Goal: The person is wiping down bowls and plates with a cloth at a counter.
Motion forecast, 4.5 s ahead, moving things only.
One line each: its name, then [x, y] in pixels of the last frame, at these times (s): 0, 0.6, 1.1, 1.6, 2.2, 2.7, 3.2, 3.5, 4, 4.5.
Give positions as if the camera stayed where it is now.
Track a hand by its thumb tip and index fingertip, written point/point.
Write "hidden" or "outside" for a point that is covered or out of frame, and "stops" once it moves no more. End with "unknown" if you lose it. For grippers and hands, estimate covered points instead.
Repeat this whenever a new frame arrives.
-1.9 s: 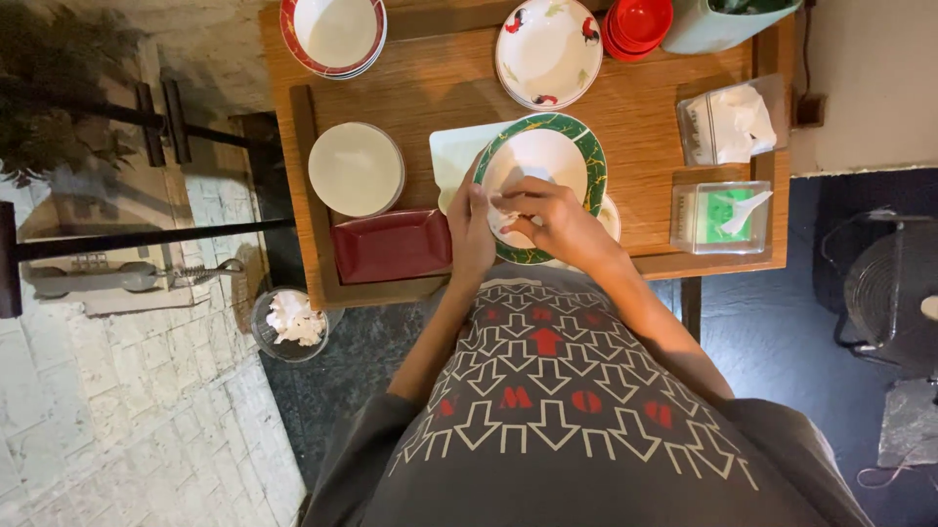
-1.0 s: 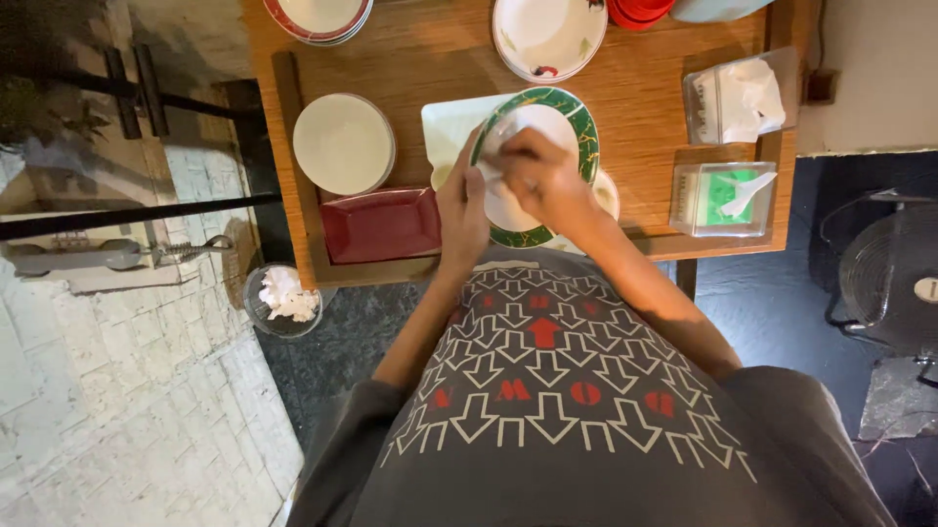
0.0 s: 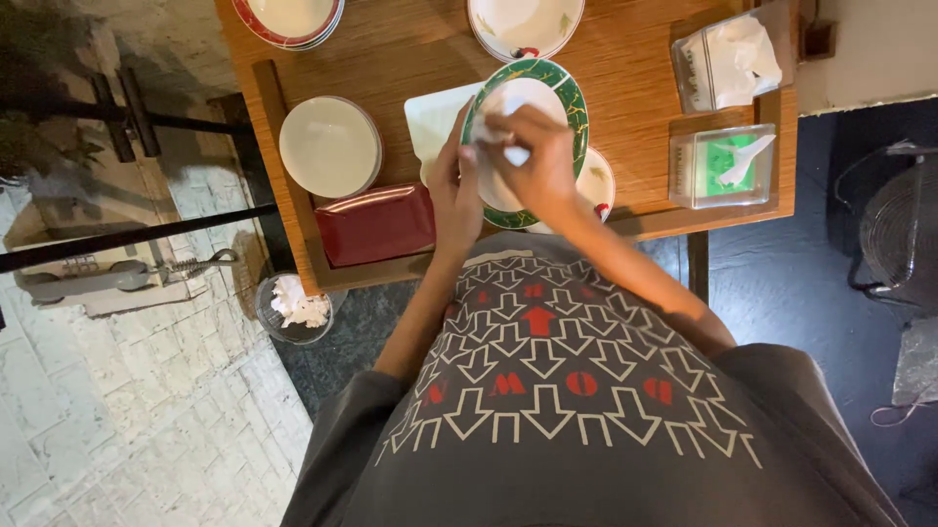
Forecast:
green-rimmed white bowl: [525, 143] [529, 142] [514, 122] [489, 126] [498, 128] [494, 134] [514, 140] [492, 134] [502, 134] [486, 135]
crumpled white wiping cloth: [495, 136] [512, 111] [490, 177] [536, 160] [512, 134] [511, 103] [520, 124] [516, 160] [476, 180] [490, 190]
left hand: [468, 148]/[472, 104] [482, 160]/[483, 110] [445, 147]/[455, 95] [432, 142]/[429, 97] [439, 151]/[437, 102] [440, 162]/[437, 106] [450, 169]/[452, 98] [418, 162]/[425, 88] [433, 162]/[439, 89] [406, 169]/[421, 107]
right hand: [471, 143]/[484, 121] [504, 111]/[517, 103] [471, 183]/[467, 173] [517, 160]/[516, 145] [515, 126]/[506, 102] [500, 91]/[510, 81] [500, 116]/[501, 99] [520, 161]/[519, 152] [481, 189]/[476, 184] [486, 189]/[471, 191]

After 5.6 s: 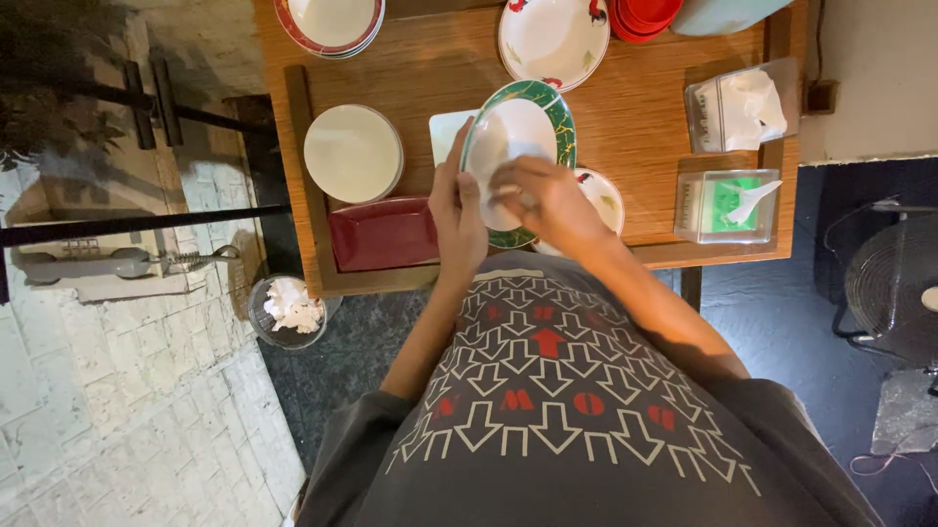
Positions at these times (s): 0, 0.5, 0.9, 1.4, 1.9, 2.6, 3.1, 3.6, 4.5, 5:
green-rimmed white bowl: [517, 162] [524, 172] [515, 163] [500, 153] [510, 165] [527, 174] [533, 174] [527, 165] [521, 164] [535, 166]
crumpled white wiping cloth: [510, 198] [528, 171] [489, 215] [548, 168] [501, 224] [508, 177] [531, 144] [511, 167] [490, 188] [510, 197]
left hand: [455, 176]/[460, 123] [467, 184]/[467, 134] [453, 177]/[459, 122] [438, 179]/[437, 123] [443, 176]/[454, 129] [465, 174]/[474, 131] [476, 174]/[483, 131] [476, 166]/[464, 127] [453, 165]/[467, 120] [469, 174]/[478, 127]
right hand: [493, 195]/[487, 186] [520, 166]/[521, 160] [491, 221]/[482, 216] [539, 179]/[532, 168] [504, 223]/[487, 219] [503, 181]/[501, 174] [520, 165]/[509, 161] [490, 165]/[501, 177] [483, 202]/[468, 193] [485, 192]/[483, 173]

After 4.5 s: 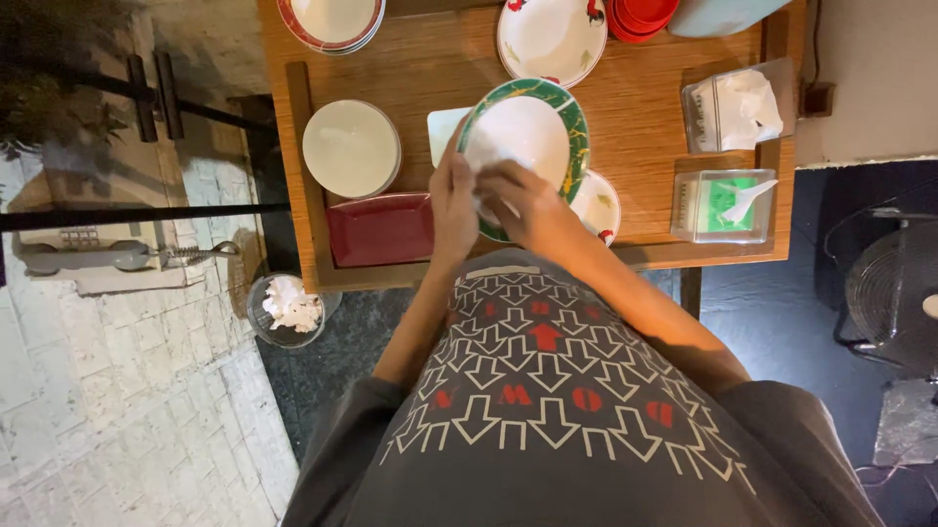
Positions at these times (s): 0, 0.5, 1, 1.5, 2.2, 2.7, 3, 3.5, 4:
crumpled white wiping cloth: [491, 181] [511, 190] [501, 174] [515, 191] [539, 155] [539, 163] [517, 185] [520, 193] [517, 216]
left hand: [455, 156]/[469, 113] [470, 167]/[479, 120] [476, 168]/[484, 126] [467, 163]/[475, 126] [464, 171]/[483, 125] [469, 164]/[476, 125] [456, 162]/[467, 119] [451, 162]/[468, 119] [458, 160]/[465, 129]
right hand: [484, 195]/[469, 187] [485, 185]/[485, 167] [491, 192]/[487, 193] [488, 202]/[480, 195] [529, 173]/[524, 167] [522, 157]/[520, 151] [517, 204]/[509, 199] [519, 194]/[507, 192] [519, 222]/[507, 213]

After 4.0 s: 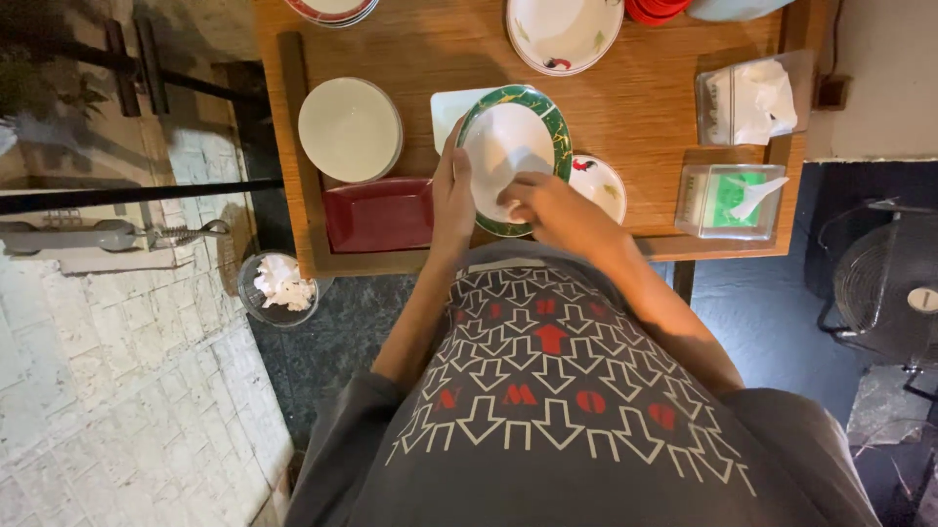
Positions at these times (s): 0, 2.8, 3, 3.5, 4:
green-rimmed white bowl: [513, 160] [330, 3] stops
crumpled white wiping cloth: [514, 209] hidden [442, 60] [598, 173] [618, 187]
white square divided plate: [453, 117] [453, 117] [453, 117] [500, 135] [492, 132]
left hand: [455, 150]/[462, 116] [289, 2]/outside [340, 23]/[337, 22] [480, 153]/[466, 135] [498, 156]/[488, 139]

